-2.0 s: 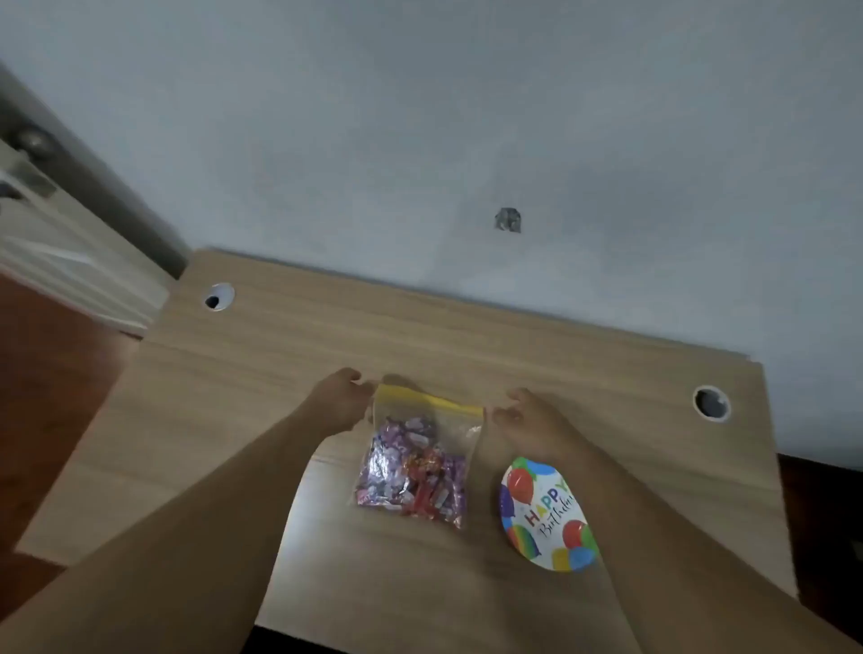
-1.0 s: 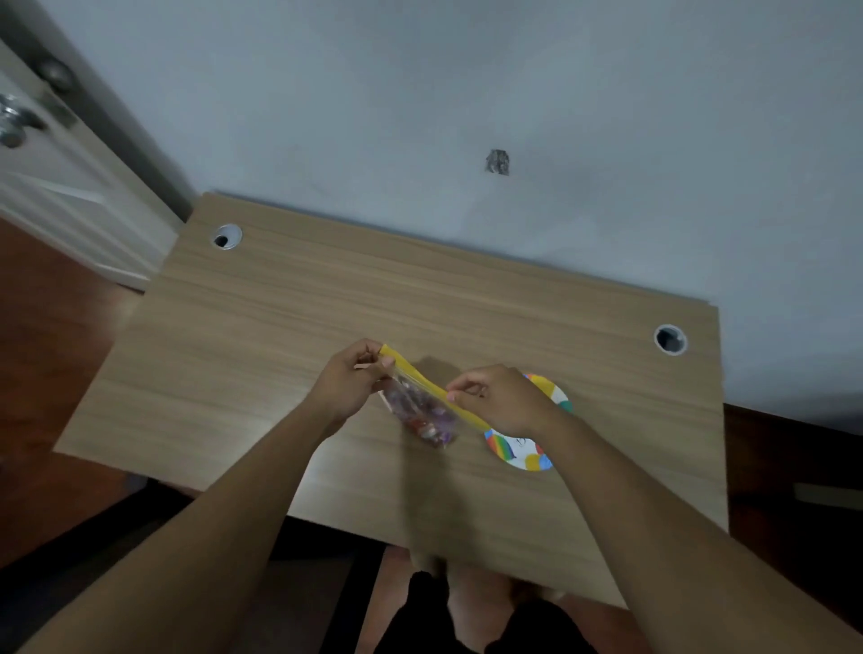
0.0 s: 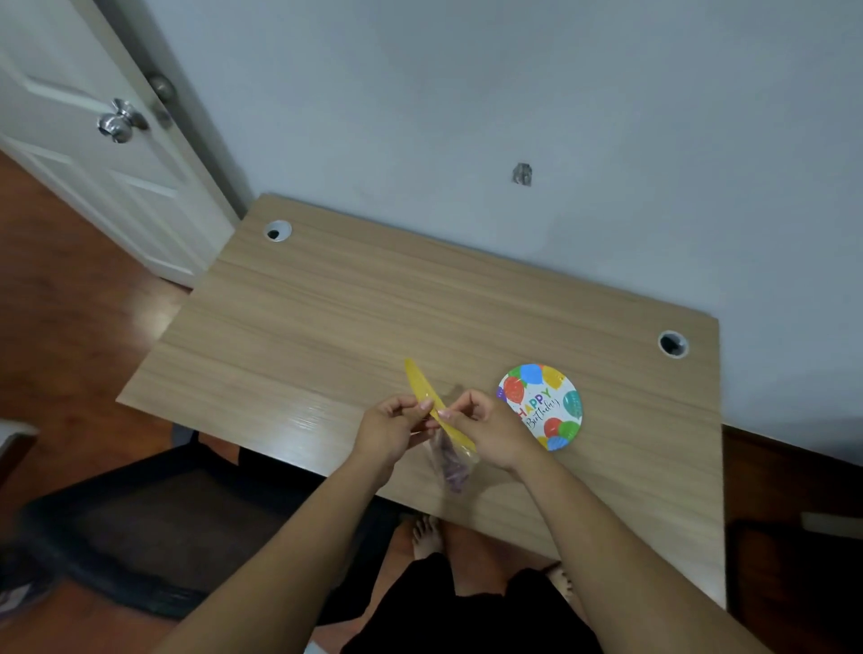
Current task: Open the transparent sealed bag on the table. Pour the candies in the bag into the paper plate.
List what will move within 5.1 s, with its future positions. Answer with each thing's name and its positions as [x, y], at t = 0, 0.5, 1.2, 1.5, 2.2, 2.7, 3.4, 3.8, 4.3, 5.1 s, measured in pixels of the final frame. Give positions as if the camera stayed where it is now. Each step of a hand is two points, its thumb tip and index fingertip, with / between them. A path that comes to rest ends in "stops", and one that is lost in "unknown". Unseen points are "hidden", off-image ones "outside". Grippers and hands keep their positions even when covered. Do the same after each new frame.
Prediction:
clear zip bag with yellow seal: [448, 432] [449, 416] [455, 403] [460, 404] [472, 409] [532, 414] [563, 404] [544, 426] [543, 449] [546, 450]
left hand: [430, 405]/[429, 409] [434, 402]/[435, 406] [439, 390]/[447, 391] [428, 392]/[442, 394] [404, 420]/[414, 436] [481, 448]/[486, 350] [529, 403]/[558, 389] [543, 401]/[507, 391] [541, 420]/[532, 426] [539, 419]/[507, 421]
right hand: [435, 413]/[449, 421] [462, 400]/[470, 407] [478, 385]/[480, 393] [496, 380]/[497, 383] [520, 375]/[523, 382] [551, 363]/[559, 367] [642, 377]/[580, 391] [563, 408]/[551, 414] [555, 436]/[549, 445] [562, 440]/[561, 446]

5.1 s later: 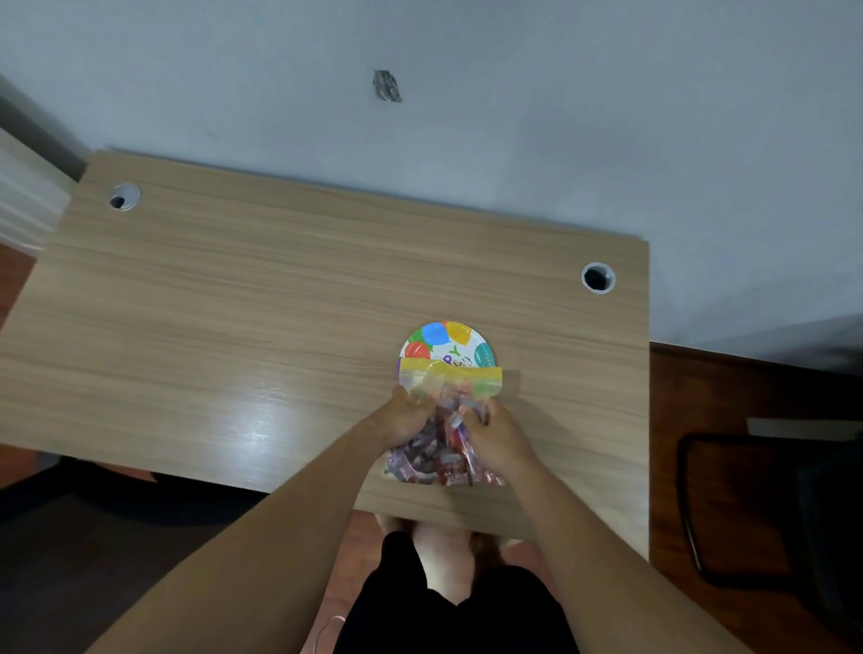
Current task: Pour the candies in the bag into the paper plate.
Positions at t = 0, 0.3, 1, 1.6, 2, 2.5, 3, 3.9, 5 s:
clear zip bag with yellow seal: [448, 422] [444, 425] [441, 432] [442, 435] [442, 437] [441, 435] [442, 435] [442, 428] [443, 389]
left hand: [439, 388]/[413, 391] [436, 388]/[431, 405] [431, 409]/[434, 421] [427, 414]/[425, 422] [426, 421]/[425, 431] [428, 417]/[426, 420] [427, 416]/[427, 413] [431, 413]/[426, 405] [403, 356]/[414, 367]
right hand: [466, 408]/[468, 414] [459, 409]/[462, 415] [456, 419]/[459, 424] [463, 425]/[463, 428] [468, 431]/[471, 445] [468, 427]/[473, 436] [458, 424]/[465, 423] [455, 413]/[458, 409] [491, 384]/[472, 402]

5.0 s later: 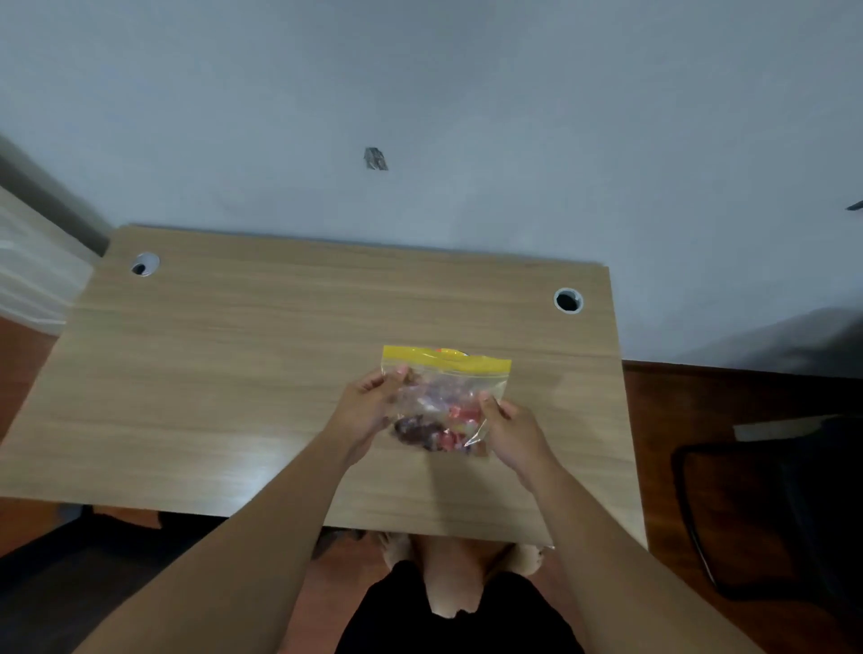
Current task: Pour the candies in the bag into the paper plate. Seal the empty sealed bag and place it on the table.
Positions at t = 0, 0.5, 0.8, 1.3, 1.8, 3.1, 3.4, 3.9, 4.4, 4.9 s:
clear zip bag with yellow seal: [444, 399] [425, 347] [395, 306] [367, 308] [348, 305] [313, 290] [301, 299] [321, 294] [354, 312] [348, 302]
left hand: [407, 372]/[416, 383] [373, 318]/[377, 323] [353, 291]/[350, 297] [316, 265]/[308, 264] [306, 260]/[303, 260] [206, 242]/[207, 250] [183, 251]/[188, 258] [189, 272]/[202, 276] [323, 280]/[315, 275] [329, 262]/[322, 263]
right hand: [485, 391]/[470, 409] [461, 365]/[462, 365] [420, 325]/[459, 260] [346, 273]/[372, 279] [307, 259]/[325, 270] [305, 271]/[335, 281] [328, 283]/[354, 292] [340, 262]/[350, 270] [330, 263]/[345, 273] [335, 255]/[347, 265]

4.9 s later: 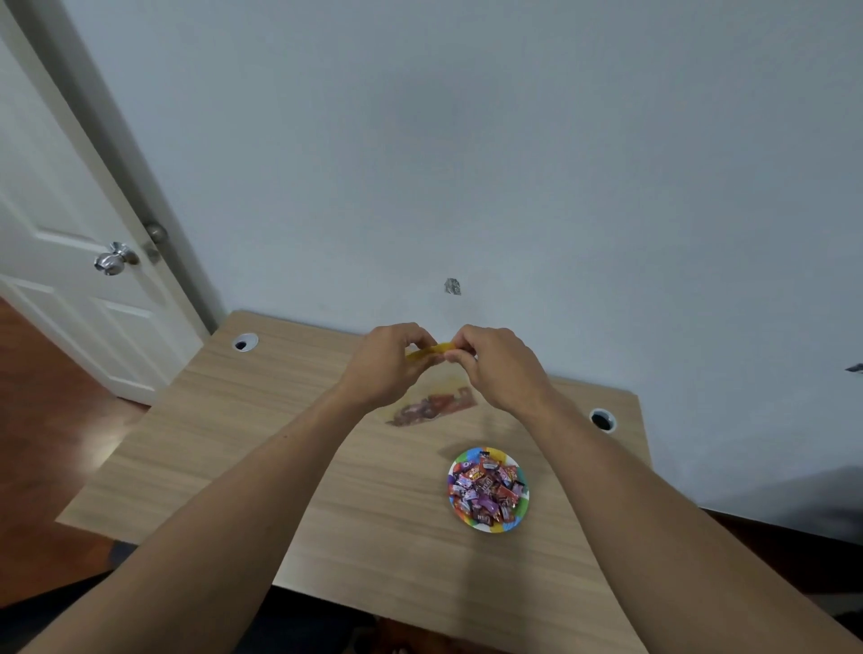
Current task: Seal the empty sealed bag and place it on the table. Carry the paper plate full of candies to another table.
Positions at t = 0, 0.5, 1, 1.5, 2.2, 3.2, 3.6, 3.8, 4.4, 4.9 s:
clear zip bag with yellow seal: [433, 388] [425, 388] [420, 374] [424, 374] [406, 401] [404, 451] [391, 426] stops
colorful birthday paper plate: [488, 490] [488, 490] [488, 490] [488, 490] [488, 490] [488, 490] [488, 490] [488, 490] [490, 483] [527, 462]
left hand: [442, 353]/[434, 354] [422, 355]/[408, 356] [399, 347]/[392, 348] [383, 354]/[376, 354] [357, 383]/[347, 387] [359, 403]/[359, 387] [438, 454]/[442, 444] [439, 467]/[440, 466] [448, 471]/[455, 467] [480, 438]/[482, 438]
right hand: [449, 349]/[454, 357] [444, 342]/[453, 346] [458, 328]/[464, 334] [478, 332]/[481, 339] [460, 366]/[467, 372] [464, 437]/[470, 428] [533, 490]/[538, 492] [529, 499]/[528, 502] [528, 493]/[528, 491] [575, 480]/[573, 480]

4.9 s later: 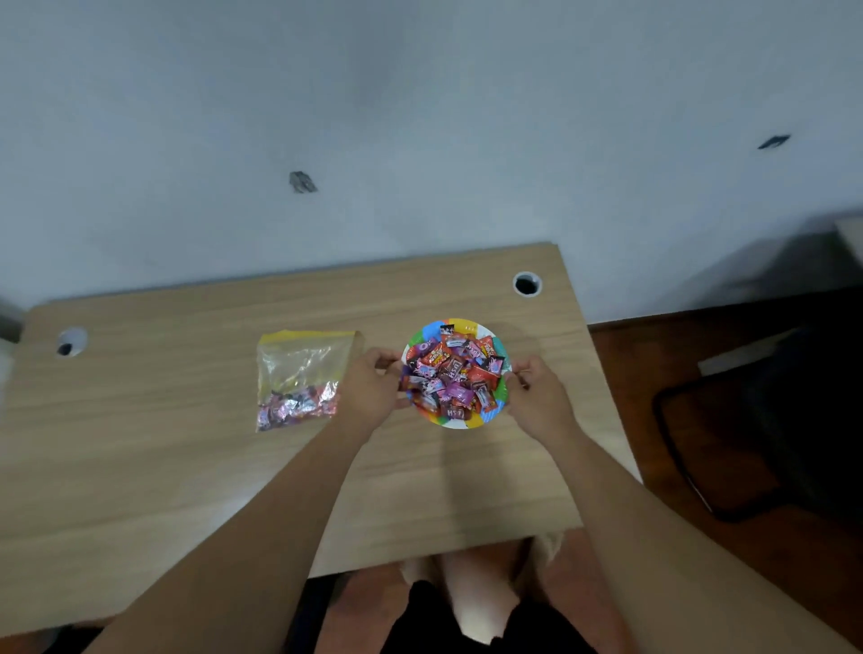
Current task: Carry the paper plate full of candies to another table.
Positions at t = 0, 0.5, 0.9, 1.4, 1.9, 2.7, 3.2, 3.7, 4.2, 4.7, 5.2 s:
colorful birthday paper plate: [456, 373] [582, 395] [797, 516] outside outside outside outside outside outside outside outside
left hand: [397, 367]/[399, 364] [516, 371]/[521, 368] [718, 466]/[722, 464] outside outside outside outside outside outside outside outside
right hand: [510, 376]/[508, 376] [653, 411]/[652, 414] outside outside outside outside outside outside outside outside outside

